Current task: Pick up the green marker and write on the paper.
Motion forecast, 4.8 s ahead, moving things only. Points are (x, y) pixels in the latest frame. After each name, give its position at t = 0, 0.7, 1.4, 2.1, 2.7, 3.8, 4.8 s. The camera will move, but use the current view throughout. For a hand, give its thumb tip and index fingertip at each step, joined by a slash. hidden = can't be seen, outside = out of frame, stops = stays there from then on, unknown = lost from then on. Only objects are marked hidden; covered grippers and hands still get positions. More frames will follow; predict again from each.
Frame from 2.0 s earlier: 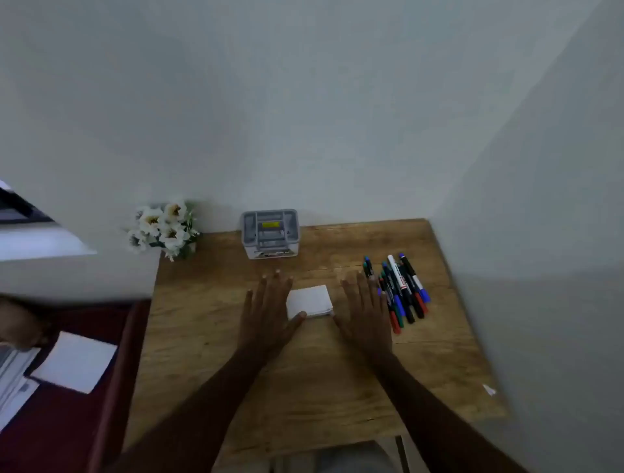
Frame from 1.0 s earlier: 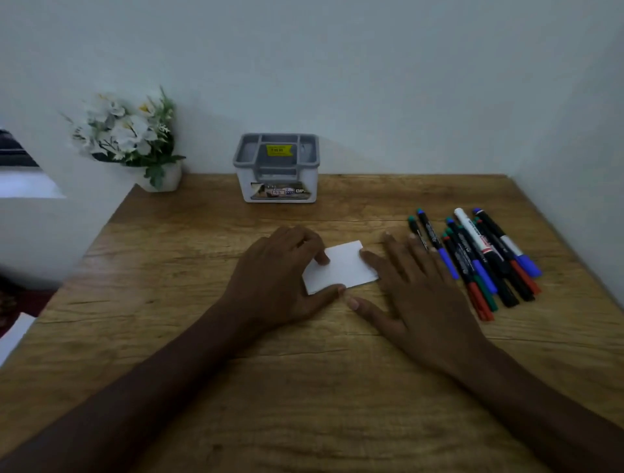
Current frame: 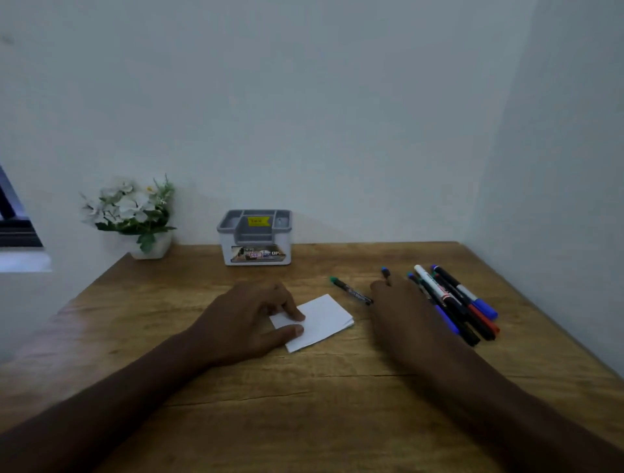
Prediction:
folded white paper: (315, 322) (287, 324) (287, 324) (294, 319) (302, 337) (297, 340) (291, 341)
green marker: (355, 294) (329, 274) (323, 270) (363, 254) (340, 279) (338, 300) (331, 300)
green marker cap: hidden (285, 291) (261, 298) (239, 304) (258, 314) (247, 312) (248, 312)
left hand: (301, 329)/(300, 316) (298, 291)/(308, 274) (292, 287)/(296, 288) (268, 317)/(280, 296) (287, 339)/(292, 305) (273, 330)/(293, 304) (273, 330)/(293, 307)
right hand: (379, 302)/(370, 294) (300, 281)/(297, 281) (300, 277)/(294, 277) (357, 237)/(344, 253) (308, 284)/(299, 298) (304, 323)/(296, 319) (298, 320)/(292, 320)

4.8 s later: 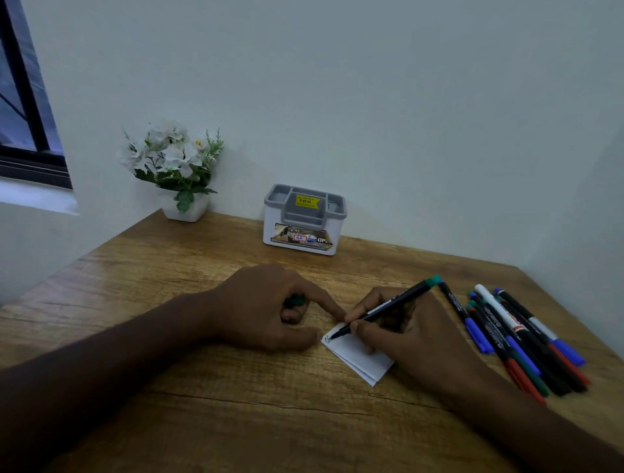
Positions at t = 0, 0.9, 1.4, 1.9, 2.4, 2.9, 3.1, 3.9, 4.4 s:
green marker: (387, 306) (392, 304) (393, 301) (396, 300) (400, 297) (399, 296) (400, 295) (412, 288) (407, 290)
right hand: (354, 323)/(350, 322) (357, 317)/(355, 319) (360, 312)/(358, 312) (363, 313)/(360, 312) (365, 309)/(366, 306) (367, 307)/(366, 305) (368, 306)/(366, 305) (376, 294)/(376, 293) (374, 295)/(373, 300)

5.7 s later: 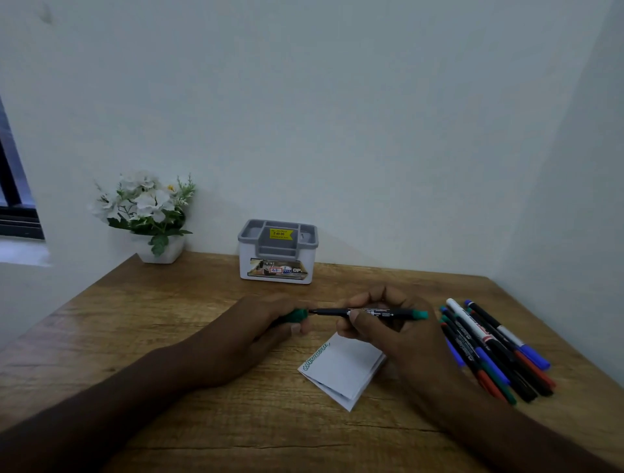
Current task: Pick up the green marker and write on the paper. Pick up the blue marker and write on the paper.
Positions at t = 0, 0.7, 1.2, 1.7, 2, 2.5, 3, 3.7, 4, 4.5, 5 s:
green marker: (371, 313) (357, 314) (269, 256) (248, 190) (255, 214) stops
blue marker: (454, 352) (454, 352) (454, 352) (454, 352) (454, 352) (438, 330) (423, 309) (355, 304) (351, 298) (370, 283) (408, 283)
green marker cap: (293, 316) (314, 319) (278, 259) (253, 217) hidden hidden hidden hidden hidden hidden hidden
left hand: (300, 325)/(310, 327) (311, 329)/(321, 313) (288, 285)/(286, 275) (255, 195)/(244, 199) (257, 204)/(246, 215) (327, 314)/(344, 314) (336, 354)/(350, 337) (333, 313)/(343, 305) (329, 302)/(333, 326) (334, 313)/(337, 284) (336, 370)/(323, 343)
right hand: (353, 314)/(352, 306) (333, 314)/(341, 308) (358, 285)/(353, 276) (345, 320)/(348, 329) (345, 321)/(347, 328) (385, 295)/(386, 292) (423, 311)/(432, 321) (341, 316)/(338, 299) (348, 304)/(340, 293) (384, 275)/(369, 277) (389, 280)/(381, 294)

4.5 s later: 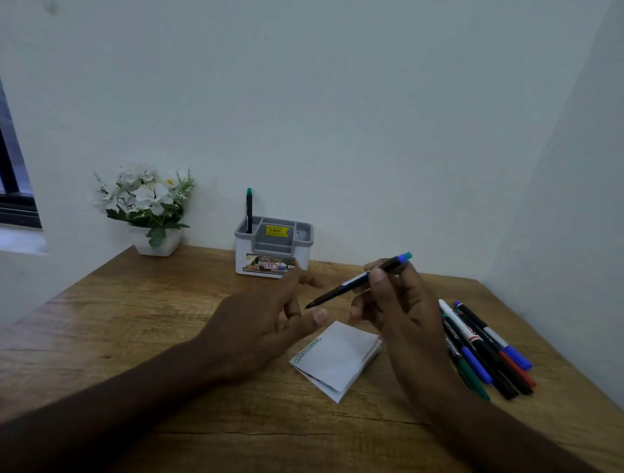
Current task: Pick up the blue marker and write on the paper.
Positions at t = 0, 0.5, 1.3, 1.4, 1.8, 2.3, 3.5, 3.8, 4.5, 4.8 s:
blue marker: (359, 280) (398, 283) (367, 308) (364, 310) (366, 309) (368, 306) (374, 304) (374, 303) stops
left hand: (324, 308)/(328, 281) (324, 364)/(314, 337) (324, 365)/(305, 346) stops
right hand: (374, 274)/(360, 275) (379, 279)/(372, 293) (339, 324)/(335, 323) (337, 325)/(332, 322) (340, 324)/(335, 324) (342, 321)/(338, 322) (346, 317)/(343, 317) (349, 316)/(346, 314) stops

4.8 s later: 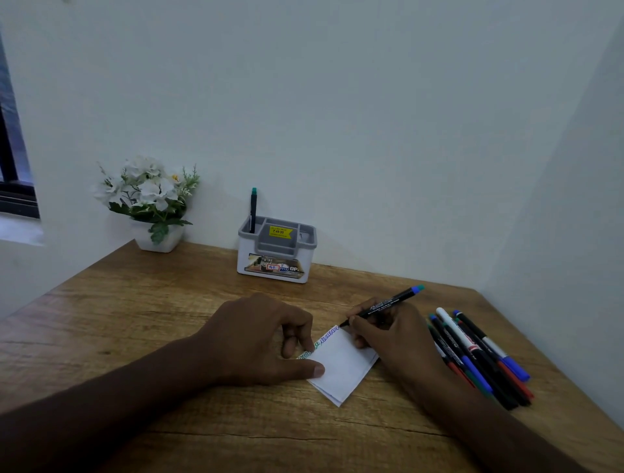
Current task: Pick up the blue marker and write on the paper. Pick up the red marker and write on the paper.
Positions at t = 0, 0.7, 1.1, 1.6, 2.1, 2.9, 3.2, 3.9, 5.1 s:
blue marker: (381, 306) (406, 302) (393, 303) (367, 306) (348, 322) (376, 261) (343, 201) (311, 238) (311, 238)
blue marker cap: hidden hidden (287, 304) (291, 315) (307, 321) (341, 267) (321, 217) hidden hidden
left hand: (327, 370)/(308, 348) (282, 298)/(304, 280) (295, 315)/(311, 275) (306, 322)/(316, 305) (320, 324)/(326, 315) (321, 352)/(324, 307) (311, 354)/(319, 330) (310, 352)/(319, 330) (332, 321)/(350, 328)
right hand: (353, 318)/(350, 316) (371, 305)/(357, 302) (371, 304)/(361, 300) (352, 310)/(352, 302) (331, 326)/(333, 313) (371, 259)/(362, 260) (342, 199)/(340, 207) (359, 282)/(360, 282) (351, 305)/(360, 298)

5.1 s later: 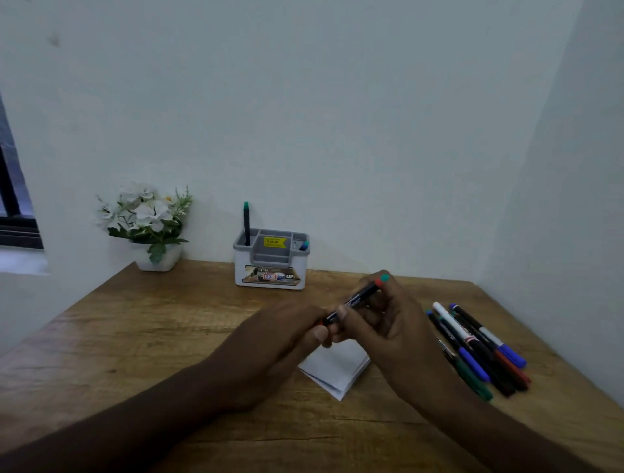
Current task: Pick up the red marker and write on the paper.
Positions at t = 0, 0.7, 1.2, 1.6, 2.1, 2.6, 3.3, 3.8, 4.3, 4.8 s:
red marker: (356, 298) (357, 307) (390, 281) (359, 312) (359, 333) (352, 335) (354, 335) (356, 332) stops
left hand: (324, 324)/(343, 329) (322, 319)/(332, 333) (311, 341)/(326, 325) (306, 345)/(326, 341) (305, 348)/(322, 333) (300, 353)/(322, 332) (300, 351)/(324, 330) (300, 354)/(324, 329) (299, 355)/(321, 328) (299, 357)/(319, 328)
right hand: (341, 307)/(350, 299) (330, 312)/(317, 315) (387, 270)/(370, 285) (336, 330)/(329, 324) (329, 358)/(321, 351) (321, 355)/(318, 354) (324, 352)/(320, 355) (326, 348)/(322, 352) (327, 345)/(324, 346) (329, 344)/(326, 345)

